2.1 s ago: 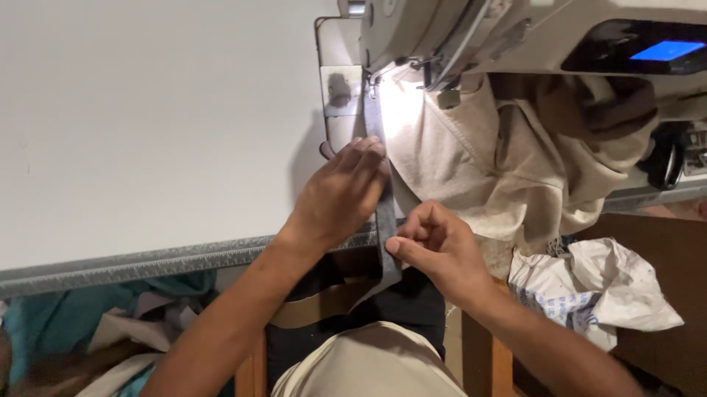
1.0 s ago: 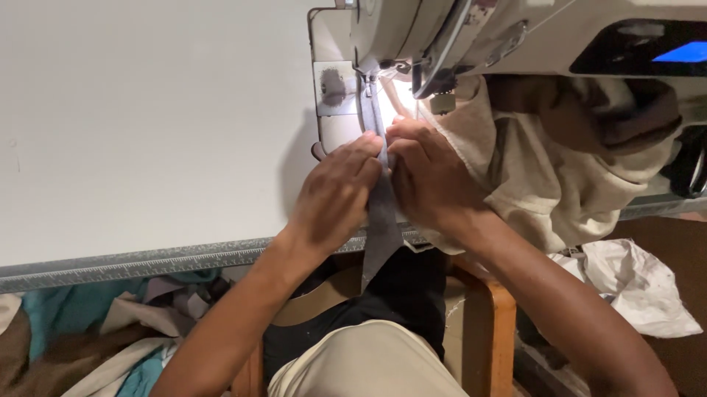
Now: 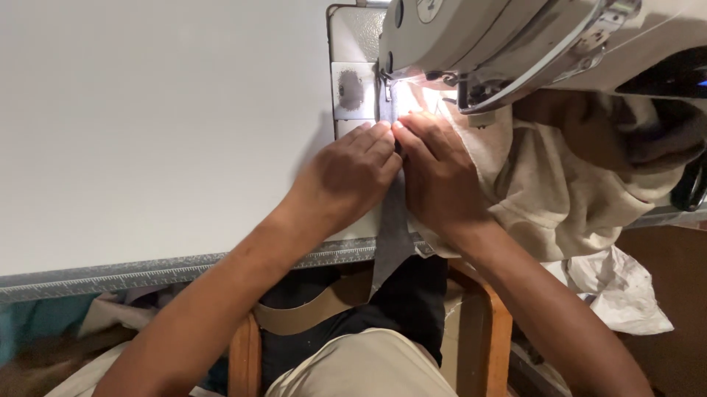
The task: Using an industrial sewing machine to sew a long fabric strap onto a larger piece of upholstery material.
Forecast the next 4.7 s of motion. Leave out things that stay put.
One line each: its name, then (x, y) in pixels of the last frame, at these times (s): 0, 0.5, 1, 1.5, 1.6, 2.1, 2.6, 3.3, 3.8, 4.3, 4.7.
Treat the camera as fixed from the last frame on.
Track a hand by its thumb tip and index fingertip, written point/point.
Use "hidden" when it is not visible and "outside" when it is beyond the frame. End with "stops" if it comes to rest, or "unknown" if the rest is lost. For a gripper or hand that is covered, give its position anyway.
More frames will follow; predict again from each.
long grey fabric strap: (393, 221) (395, 212) (395, 174) stops
beige and brown upholstery cover: (547, 176) (565, 175) (551, 186) (521, 263) (512, 262) (494, 237) (562, 292) (518, 271) (513, 251) (525, 244) (520, 236)
white piping cord: (429, 259) (429, 259) (429, 259) hidden hidden hidden hidden hidden hidden (426, 266) (406, 290)
left hand: (384, 169)/(390, 151) (382, 143)/(389, 134) (456, 222)/(474, 199) (510, 228)/(509, 193) (499, 237)/(510, 208) (503, 234)/(501, 208) (529, 212)/(525, 180) (460, 313)/(461, 299) (444, 279)/(448, 262) (435, 299)/(446, 292) (414, 298)/(434, 312)
right hand: (408, 154)/(395, 125) (412, 131)/(406, 103) (661, 174)/outside (529, 391)/(526, 365) outside/(492, 391) (599, 156)/(609, 143) outside outside/(589, 386) (534, 219)/(579, 191) (560, 219)/(564, 164) (517, 210)/(546, 161)

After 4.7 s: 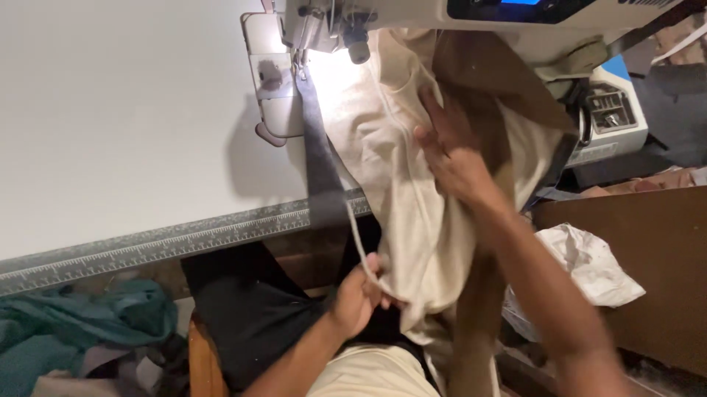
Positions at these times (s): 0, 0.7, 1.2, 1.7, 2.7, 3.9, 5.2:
long grey fabric strap: (324, 176) (324, 176) (346, 229) (330, 192) (332, 171) (325, 156) (344, 158)
beige and brown upholstery cover: (453, 187) (466, 166) (467, 151) (467, 151) (467, 151) (462, 168) (469, 164)
white piping cord: (360, 248) (351, 217) (365, 248) (381, 283) hidden hidden hidden
left hand: (369, 255)/(391, 266) (324, 262)/(313, 259) (353, 343)/(332, 340) (344, 279)/(321, 290) (310, 194)/(309, 170) (332, 203)/(334, 186) (316, 36)/(317, 29)
right hand: (420, 132)/(430, 92) (366, 269)/(369, 237) (370, 283)/(363, 276) (367, 279)/(360, 260) (347, 207)/(362, 201) (348, 169)/(338, 150) (360, 181)/(332, 158)

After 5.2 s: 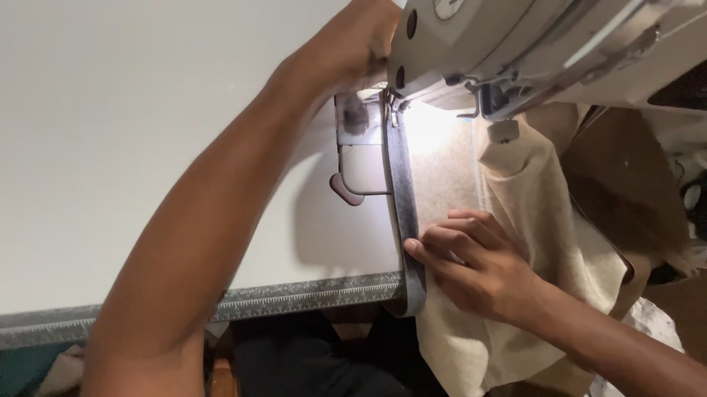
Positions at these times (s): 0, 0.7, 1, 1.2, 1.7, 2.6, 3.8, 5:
long grey fabric strap: (407, 215) (402, 199) (404, 197) (405, 205) (400, 230) (421, 240) (382, 378) (382, 378)
beige and brown upholstery cover: (530, 221) (533, 226) (536, 232) (540, 238) (525, 283) (517, 210) (511, 260) (529, 287)
left hand: (404, 57)/(406, 48) (385, 40)/(397, 18) (402, 38)/(394, 40) (409, 25)/(404, 34) outside/(404, 12) (410, 26)/outside (442, 349)/(452, 335) (339, 350)/(338, 347)
right hand: (434, 266)/(410, 239) (432, 250)/(403, 221) (424, 226)/(398, 197) (429, 212)/(400, 182) (420, 191)/(391, 157) (471, 273)/(473, 232) (529, 220)/(543, 178) (540, 271)/(542, 231)

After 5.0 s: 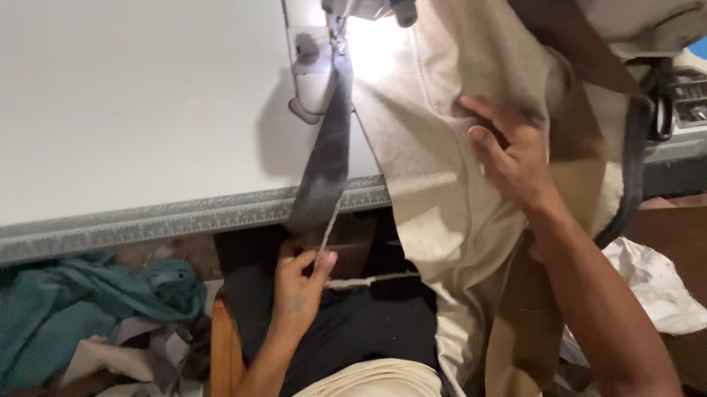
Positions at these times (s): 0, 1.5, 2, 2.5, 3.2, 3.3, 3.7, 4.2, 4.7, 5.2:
long grey fabric strap: (326, 165) (326, 165) (326, 165) (326, 165) (360, 186) (354, 191) (366, 186) (243, 156) (252, 141) (288, 97)
beige and brown upholstery cover: (486, 176) (475, 201) stops
white piping cord: (328, 237) (354, 228) (362, 257) (371, 243) (420, 265) (416, 264) (414, 274) (360, 267) (350, 257) (355, 208)
right hand: (472, 132)/(471, 103) (368, 266)/(357, 256) (374, 331)/(354, 330) (387, 270)/(373, 246) (356, 277)/(343, 267) (357, 278)/(338, 272) (353, 308)/(343, 305) (380, 261)/(370, 245) (355, 219)/(367, 212) (360, 221)/(373, 210)

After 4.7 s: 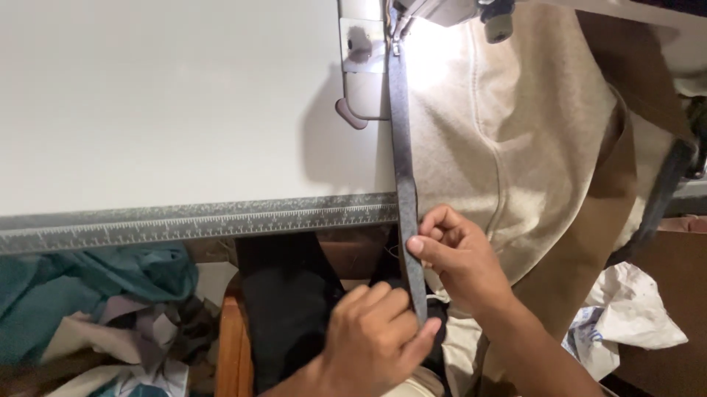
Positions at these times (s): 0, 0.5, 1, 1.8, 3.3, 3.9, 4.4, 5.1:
long grey fabric strap: (405, 193) (410, 177) (393, 155) (408, 156) (412, 168) (417, 169) (417, 171) (419, 189)
beige and brown upholstery cover: (530, 160) (530, 160) (542, 171) (523, 153) (535, 145) (524, 129) (510, 131) (505, 180)
white piping cord: (437, 297) (472, 258) (472, 258) hidden hidden hidden hidden hidden
left hand: (434, 323)/(405, 330) (412, 217)/(419, 197) (405, 199)/(404, 182) (419, 211)/(424, 190) (421, 12)/(414, 20) (389, 32)/(390, 22) (412, 20)/(399, 15) outside
right hand: (417, 241)/(429, 233) (429, 247)/(441, 235) (471, 133)/(473, 98) (436, 187)/(430, 159) (441, 190)/(421, 161) (436, 185)/(419, 155) (434, 166)/(412, 138) (438, 133)/(404, 96)

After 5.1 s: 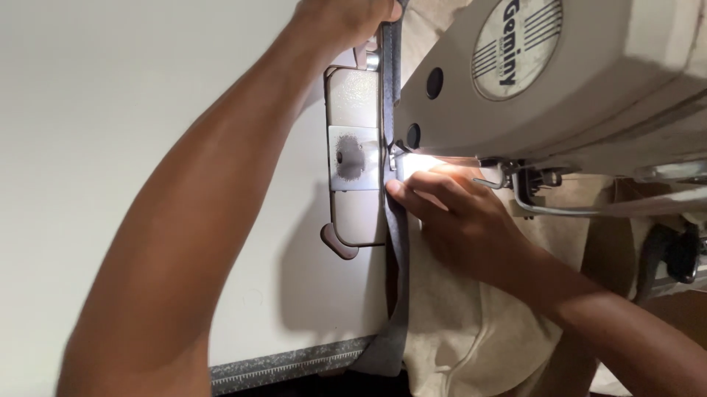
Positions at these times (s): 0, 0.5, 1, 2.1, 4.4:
long grey fabric strap: (398, 248) (359, 257) stops
beige and brown upholstery cover: (508, 292) (510, 321) (495, 300) (500, 361) (500, 361)
white piping cord: hidden hidden hidden (374, 370) (365, 346)
left hand: (400, 3)/(390, 18) (334, 146)/(332, 142) (396, 345)/(411, 341) outside/(353, 382) outside
right hand: (430, 223)/(392, 188) (420, 207)/(415, 190) (534, 264)/(559, 210) (538, 314)/(543, 296) outside

